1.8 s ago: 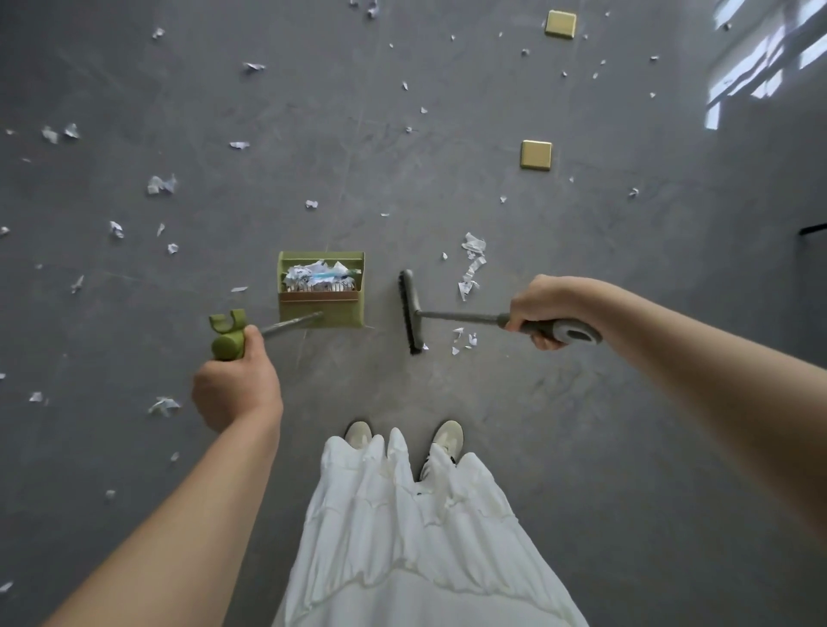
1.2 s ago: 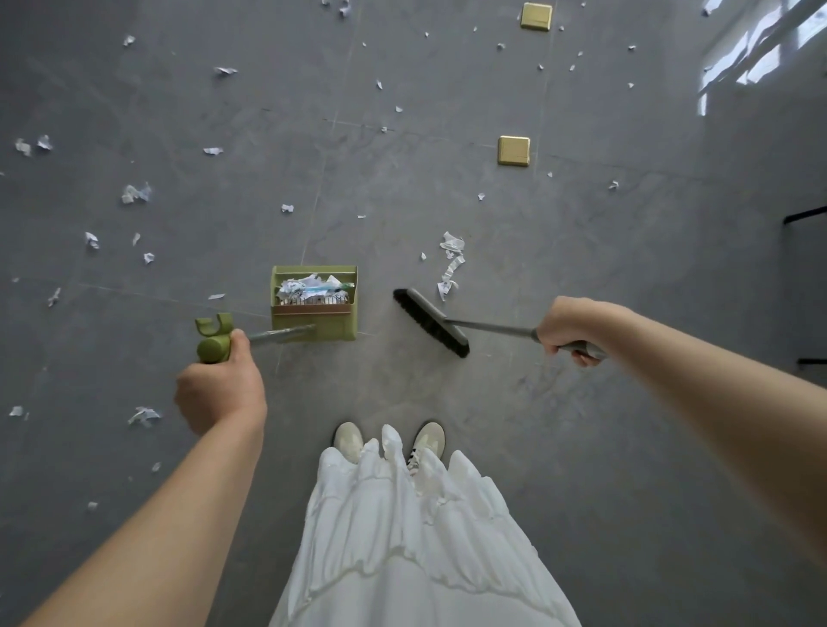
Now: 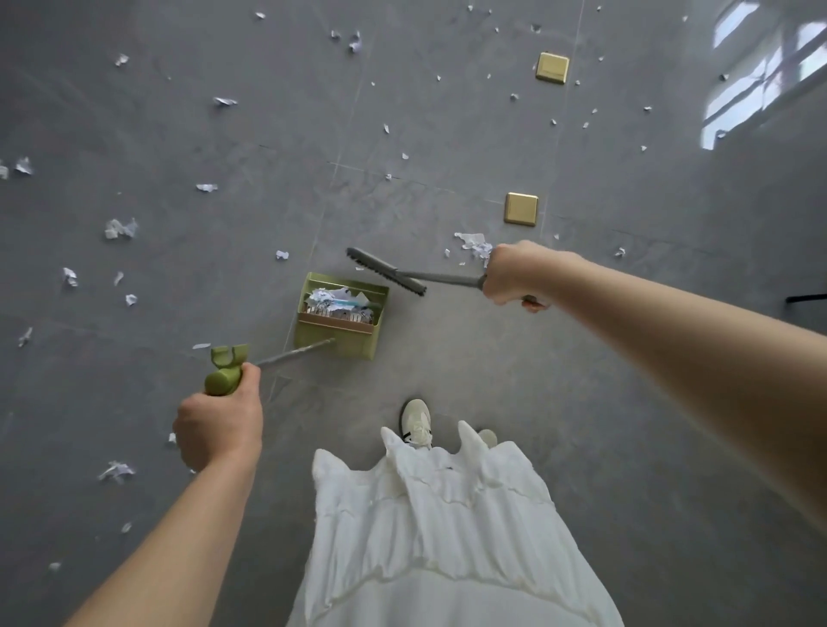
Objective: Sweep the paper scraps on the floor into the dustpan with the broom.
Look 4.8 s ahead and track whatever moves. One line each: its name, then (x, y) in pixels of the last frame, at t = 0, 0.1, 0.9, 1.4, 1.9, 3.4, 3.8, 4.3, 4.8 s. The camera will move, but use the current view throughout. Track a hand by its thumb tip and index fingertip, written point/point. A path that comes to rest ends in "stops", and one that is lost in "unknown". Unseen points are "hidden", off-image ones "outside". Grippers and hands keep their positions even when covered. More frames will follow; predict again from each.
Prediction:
grey broom with black bristles: (411, 274) (397, 280) (518, 245) (681, 242) (800, 204) (734, 199) (779, 207) (749, 217) (743, 217)
green long-handled dustpan: (339, 323) (332, 327) (402, 298) (556, 259) (658, 247) (659, 211) stops
pile of white paper scraps: (474, 246) (474, 246) (474, 246) (638, 239) (737, 224) (717, 197) (713, 199) (711, 199) (699, 203)
left hand: (247, 363)/(240, 400) (244, 364)/(236, 401) (324, 329)/(318, 365) (481, 277)/(475, 309) (587, 246)/(578, 272) (612, 193)/(601, 207) (612, 199)/(597, 214) (622, 193)/(609, 206) (624, 194)/(599, 210)
right hand: (505, 287)/(501, 278) (488, 288)/(485, 276) (586, 268)/(587, 270) (754, 270)/(756, 272) outside outside/(823, 250) outside (812, 272)/(805, 280) outside/(826, 279)

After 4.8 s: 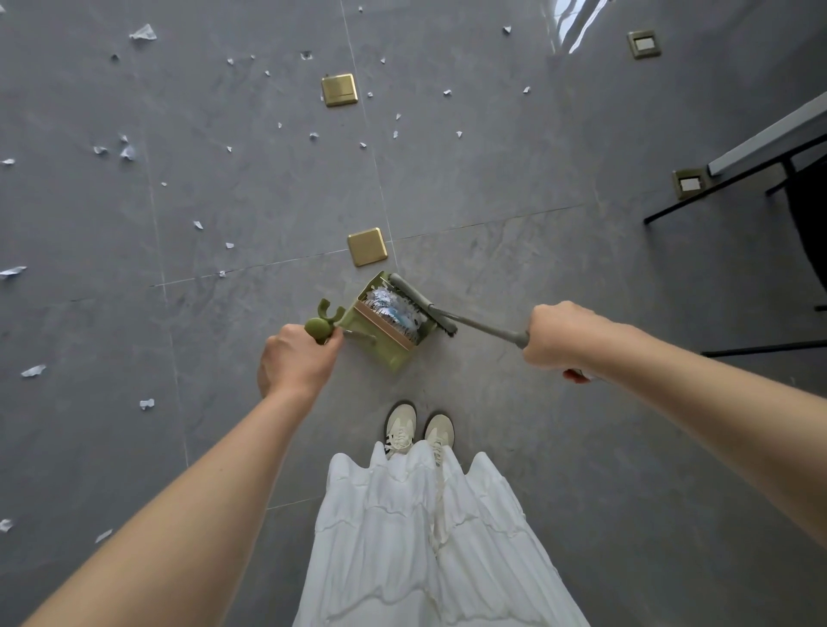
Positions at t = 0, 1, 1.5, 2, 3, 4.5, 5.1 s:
grey broom with black bristles: (446, 313) (437, 300) (432, 180) (424, 97) (319, 54) (136, 104) outside
green long-handled dustpan: (385, 326) (378, 312) (361, 228) (315, 173) (203, 148) (139, 190) (192, 94)
left hand: (336, 323)/(317, 351) (344, 310)/(328, 344) (310, 233)/(305, 273) (261, 188)/(269, 237) (135, 178)/(161, 229) (88, 247)/(128, 272) (143, 140)/(180, 177)
right hand: (544, 345)/(541, 352) (521, 327)/(521, 337) (530, 212)/(525, 225) (505, 102)/(507, 104) (391, 56)/(392, 72) (194, 58)/(187, 50) outside

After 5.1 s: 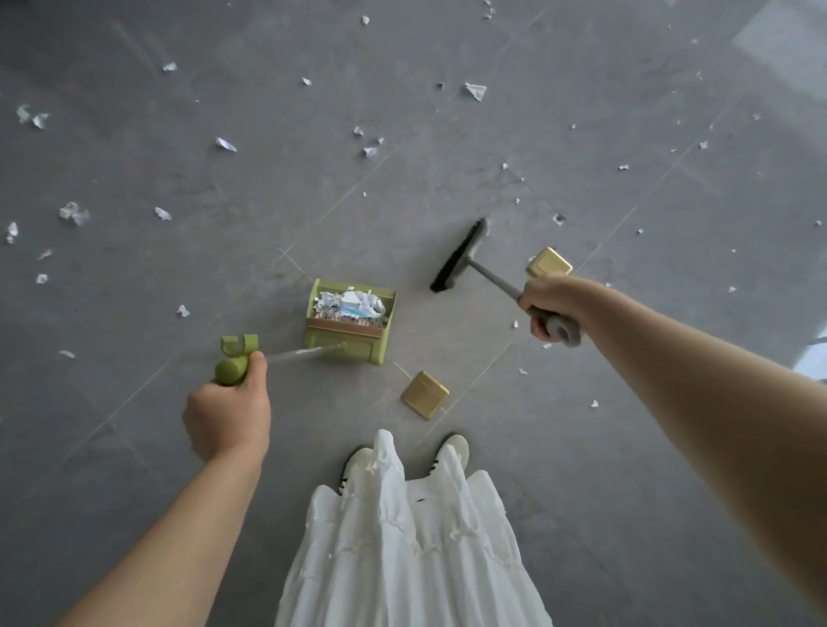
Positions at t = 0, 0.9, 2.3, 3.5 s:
grey broom with black bristles: (476, 266) (559, 285) (686, 409) outside
green long-handled dustpan: (348, 327) (454, 321) (602, 371) (761, 413)
left hand: (254, 352)/(251, 393) (380, 313)/(354, 347) (554, 355)/(516, 384) (727, 384)/(675, 404)
right hand: (533, 307)/(534, 311) (602, 337)/(596, 341) (807, 500)/(809, 508) outside

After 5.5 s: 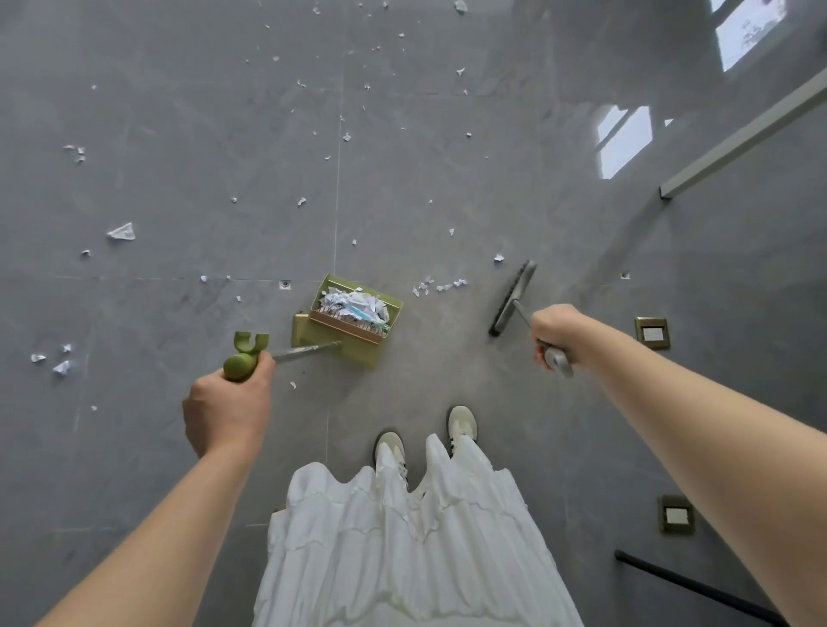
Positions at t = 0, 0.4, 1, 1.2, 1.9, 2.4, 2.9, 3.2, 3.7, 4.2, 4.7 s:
grey broom with black bristles: (518, 306) (489, 275) (444, 225) (419, 230) (265, 368) (217, 434) (253, 386) (298, 313) (349, 211) (365, 132) (376, 154)
green long-handled dustpan: (350, 327) (374, 302) (352, 304) (326, 322) (192, 440) (131, 511) (154, 468) (198, 397) (258, 272) (268, 211) (265, 185)
left hand: (262, 350)/(256, 393) (294, 340)/(296, 379) (282, 362)/(289, 402) (257, 385)/(269, 425) (126, 535)/(158, 569) (72, 612)/outside (99, 568)/(150, 590) (151, 474)/(197, 501) (215, 338)/(251, 373) (222, 274)/(250, 314) (213, 230)/(229, 278)

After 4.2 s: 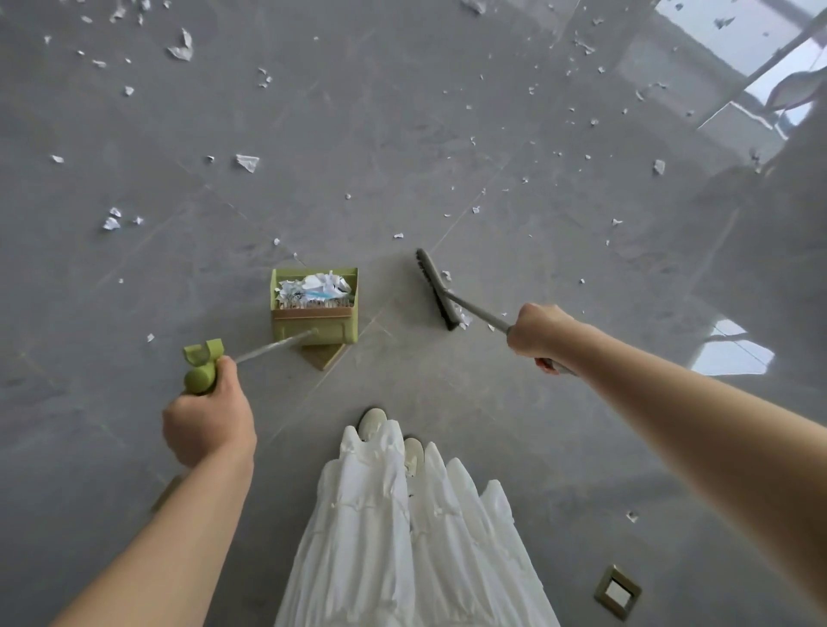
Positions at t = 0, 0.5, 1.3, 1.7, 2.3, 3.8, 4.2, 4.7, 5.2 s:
grey broom with black bristles: (454, 297) (449, 323) (499, 298) (582, 267) (586, 217) (636, 225) (627, 210) (630, 195) (604, 220)
green long-handled dustpan: (314, 312) (328, 289) (393, 255) (449, 244) (495, 222) (561, 213) (556, 211) (550, 212) (548, 212)
left hand: (222, 358)/(224, 398) (246, 312)/(233, 352) (316, 261)/(298, 299) (373, 243)/(354, 277) (416, 232)/(402, 264) (524, 191)/(505, 206) (522, 191)/(500, 210) stops
right hand: (528, 333)/(523, 339) (552, 363)/(551, 367) (587, 355)/(585, 359) (637, 325)/(634, 332) (656, 258)/(651, 256) (668, 269)/(661, 272) (687, 266)/(695, 262) (664, 243)/(660, 243) (658, 269)/(656, 268)

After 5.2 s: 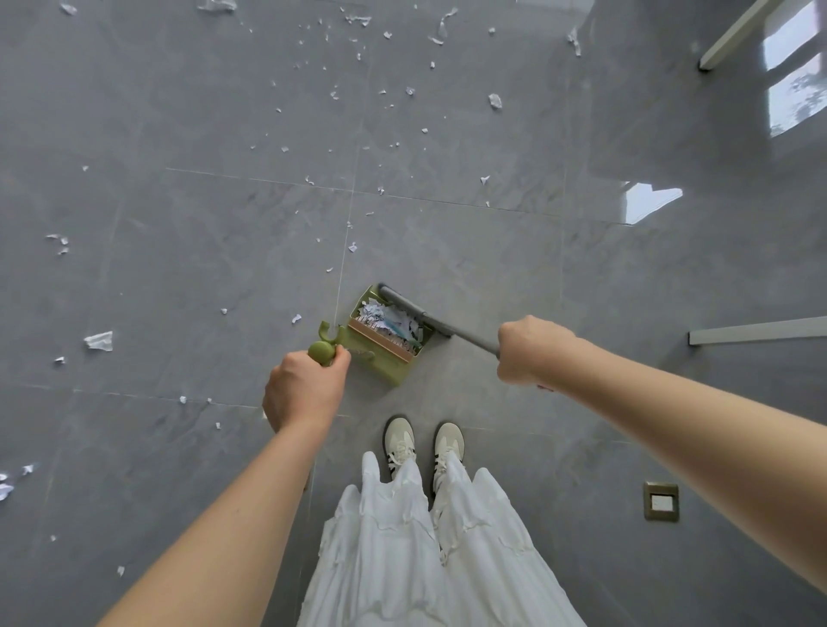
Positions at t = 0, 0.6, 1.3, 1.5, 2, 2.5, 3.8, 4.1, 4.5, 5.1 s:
grey broom with black bristles: (439, 324) (439, 303) (373, 323) (324, 316) (238, 347) (292, 258) (299, 79) (268, 86) (298, 59) (442, 33)
green long-handled dustpan: (384, 341) (369, 330) (240, 311) (190, 310) (105, 315) (163, 274) (219, 105) (185, 109) (199, 109) (320, 59)
left hand: (337, 344)/(328, 374) (314, 357)/(312, 399) (162, 360)/(175, 402) (108, 358)/(130, 402) (21, 373)/(58, 412) (88, 334)/(119, 380) (147, 163)/(179, 206) (123, 162)/(153, 205) (136, 150)/(163, 196) (261, 91)/(275, 142)
right hand: (515, 353)/(512, 353) (528, 341)/(532, 343) (410, 343)/(408, 353) (375, 339)/(372, 345) (315, 341)/(312, 348) (378, 246)/(375, 244) (379, 76)/(380, 73) (340, 85)/(342, 84) (371, 69)/(373, 65) (512, 47)/(514, 40)

